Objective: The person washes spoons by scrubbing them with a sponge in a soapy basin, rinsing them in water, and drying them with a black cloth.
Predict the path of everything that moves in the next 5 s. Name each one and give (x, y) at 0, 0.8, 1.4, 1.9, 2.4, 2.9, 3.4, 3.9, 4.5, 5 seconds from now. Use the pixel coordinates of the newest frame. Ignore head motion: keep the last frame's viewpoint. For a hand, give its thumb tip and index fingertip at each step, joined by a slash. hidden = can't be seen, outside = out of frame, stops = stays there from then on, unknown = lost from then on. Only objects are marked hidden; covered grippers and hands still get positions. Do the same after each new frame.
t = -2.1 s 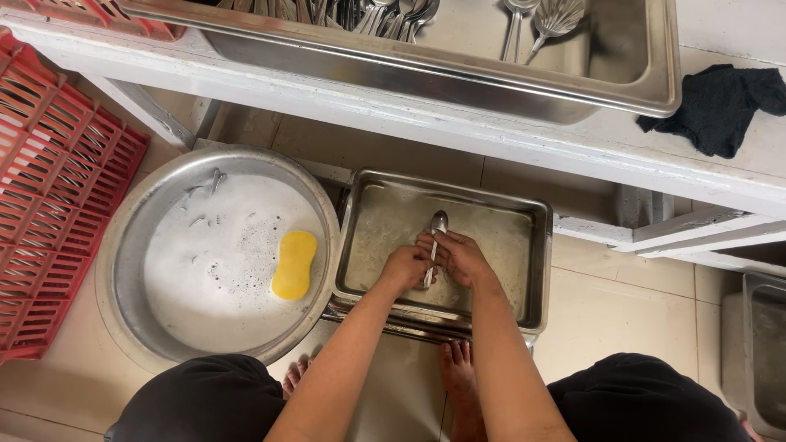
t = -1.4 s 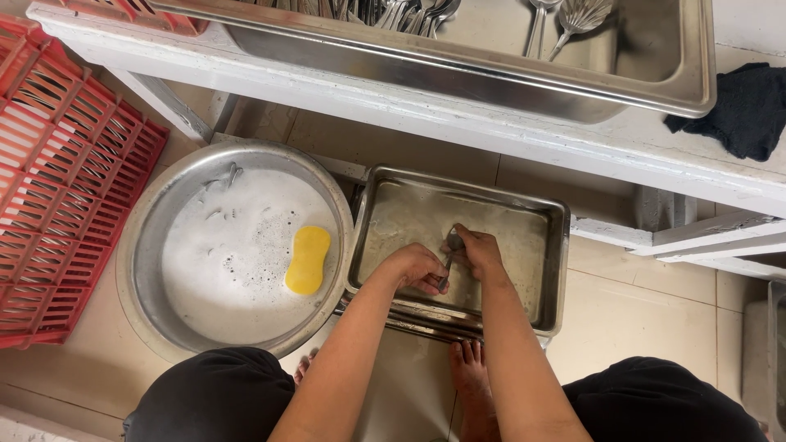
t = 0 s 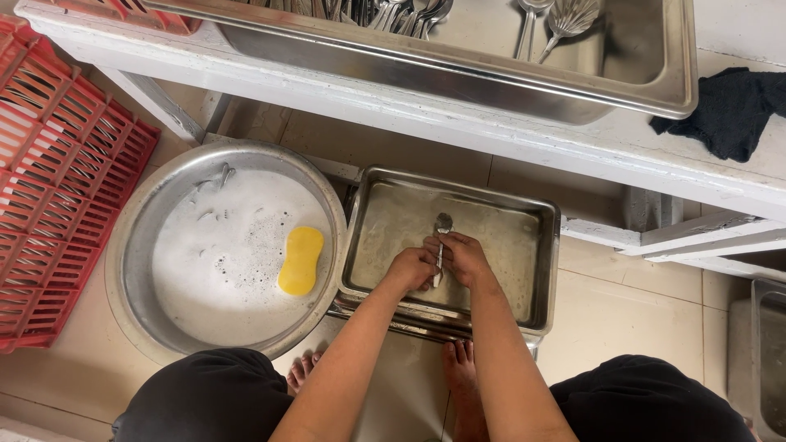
left hand: (439, 271)/(437, 265) (431, 268)/(431, 264) (439, 276)/(436, 271) (432, 280)/(432, 276) (429, 264)/(426, 256) (429, 261)/(427, 257) (451, 272)/(447, 278) (445, 272)/(447, 271) (447, 278)/(449, 277) (434, 275)/(428, 279)
right hand: (438, 233)/(435, 233) (436, 229)/(438, 231) (447, 220)/(441, 229) (447, 222)/(441, 228) (433, 216)/(436, 225) (441, 223)/(435, 229) (447, 218)/(439, 224) (439, 227)/(437, 231) (442, 230)/(441, 232) (445, 225)/(444, 226)

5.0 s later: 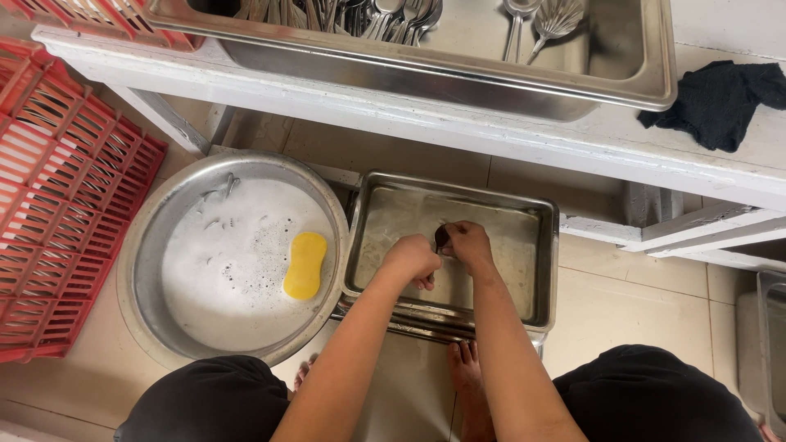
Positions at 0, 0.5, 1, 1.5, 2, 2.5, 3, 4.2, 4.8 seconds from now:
metal spoon: (437, 249) (436, 240) (432, 244) (437, 261) (519, 238) (687, 158) (704, 128) (459, 222) (429, 202)
black cloth: (727, 99) (727, 99) (727, 99) (727, 99) (727, 99) (730, 94) (707, 101) (474, 113) (452, 131)
left hand: (434, 272)/(428, 277) (436, 276)/(437, 281) (426, 285)/(429, 284) (431, 295)/(432, 302) (507, 274)/(514, 283) (665, 201)/(662, 212) (681, 170)/(678, 180) (443, 278)/(445, 298) (420, 244)/(425, 257)
right hand: (444, 225)/(444, 226) (455, 230)/(452, 228) (457, 238)/(453, 234) (455, 240)/(452, 235) (539, 202)/(536, 197) (752, 104)/(763, 83) outside (514, 78)/(486, 83) (456, 97)/(448, 91)

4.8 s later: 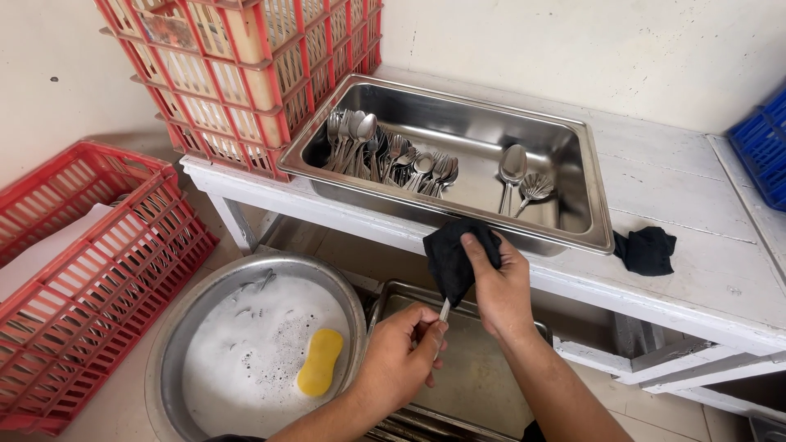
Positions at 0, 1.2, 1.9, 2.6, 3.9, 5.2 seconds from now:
metal spoon: (448, 298) (455, 245) (464, 268) (472, 280) stops
black cloth: (461, 255) (440, 266) (460, 248) (495, 248) (485, 241) (484, 245)
left hand: (441, 326)/(444, 337) (438, 303)/(444, 314) (450, 319)/(457, 328) (455, 341)/(461, 352) (457, 332)/(463, 343) (455, 324)/(461, 332)
right hand: (468, 236)/(463, 232) (447, 259)/(445, 265) (471, 245)/(473, 231) (495, 240)/(502, 211) (494, 238)/(496, 214) (486, 242)/(494, 229)

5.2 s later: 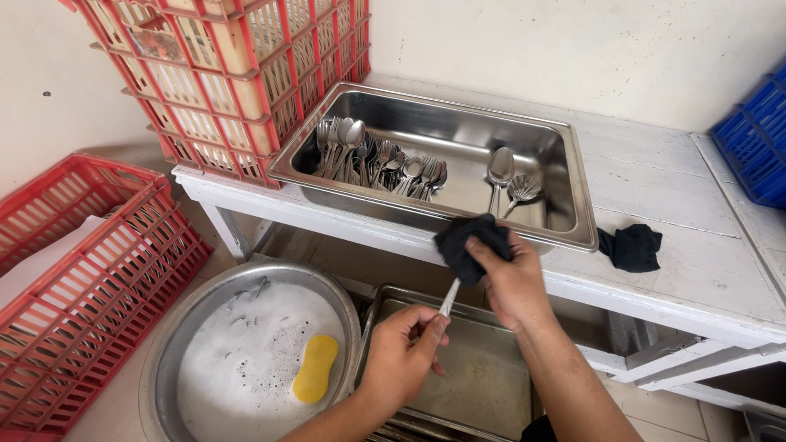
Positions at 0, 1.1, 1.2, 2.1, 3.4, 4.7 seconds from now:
metal spoon: (458, 280) (466, 282) (474, 283) (433, 242) (433, 246) (473, 277)
black cloth: (473, 246) (479, 247) (489, 245) (425, 273) (435, 276) (493, 237)
left hand: (442, 322)/(448, 330) (441, 329)/(440, 339) (444, 332)/(443, 340) (416, 304)/(412, 316) (431, 311)/(426, 310) (452, 326)/(452, 330)
right hand: (471, 241)/(479, 229) (487, 233)/(479, 224) (497, 229)/(490, 223) (431, 267)/(432, 269) (441, 284)/(436, 265) (494, 228)/(492, 217)

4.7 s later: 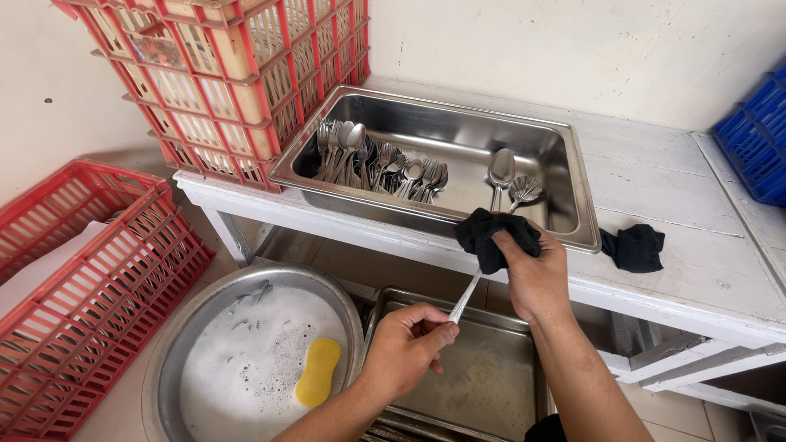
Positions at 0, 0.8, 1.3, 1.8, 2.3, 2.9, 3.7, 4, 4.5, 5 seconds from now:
metal spoon: (475, 279) (466, 267) (442, 241) (471, 277) (456, 246) (459, 271) (466, 282) (472, 282) (448, 249) (457, 244)
black cloth: (495, 238) (465, 252) (437, 271) (494, 241) (449, 272) (461, 259) (483, 252) (489, 244) (446, 275) (451, 273)
left hand: (455, 328)/(455, 332) (447, 314)/(454, 313) (428, 303)/(433, 299) (454, 327)/(459, 329) (439, 306)/(445, 314) (444, 318)/(444, 319) (440, 324)/(436, 330) (442, 326)/(439, 333) (432, 306)/(429, 308) (441, 307)/(444, 305)
right hand: (496, 229)/(494, 218) (477, 239)/(468, 238) (442, 267)/(433, 252) (492, 238)/(498, 219) (459, 264)/(449, 250) (474, 252)/(474, 249) (494, 247)/(495, 242) (500, 238)/(499, 230) (448, 268)/(450, 274) (455, 269)/(452, 270)

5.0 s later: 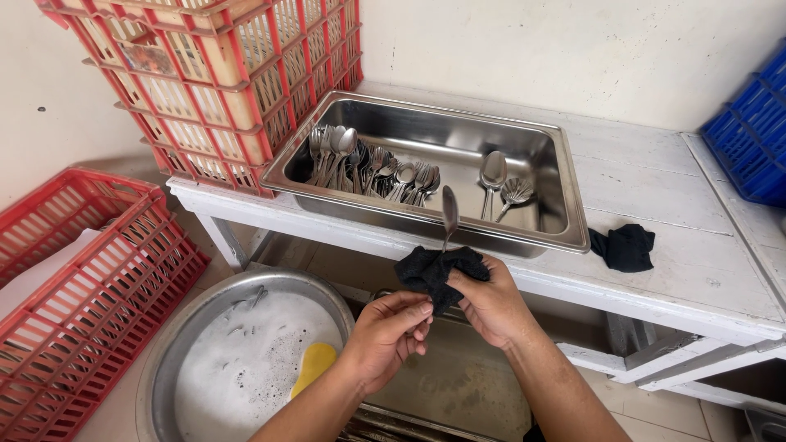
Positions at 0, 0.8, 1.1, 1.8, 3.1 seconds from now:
metal spoon: (446, 244) (458, 270) (471, 279) (457, 249) (635, 277)
black cloth: (441, 274) (461, 261) (486, 246) (453, 278) (705, 223)
left hand: (431, 308)/(434, 305) (443, 319)/(446, 319) (448, 324)/(449, 327) (441, 302)/(443, 296) (618, 327)/(614, 324)
right hand: (444, 269)/(441, 271) (458, 254)/(465, 253) (492, 231)/(488, 250) (448, 281)/(432, 260) (694, 227)/(710, 208)

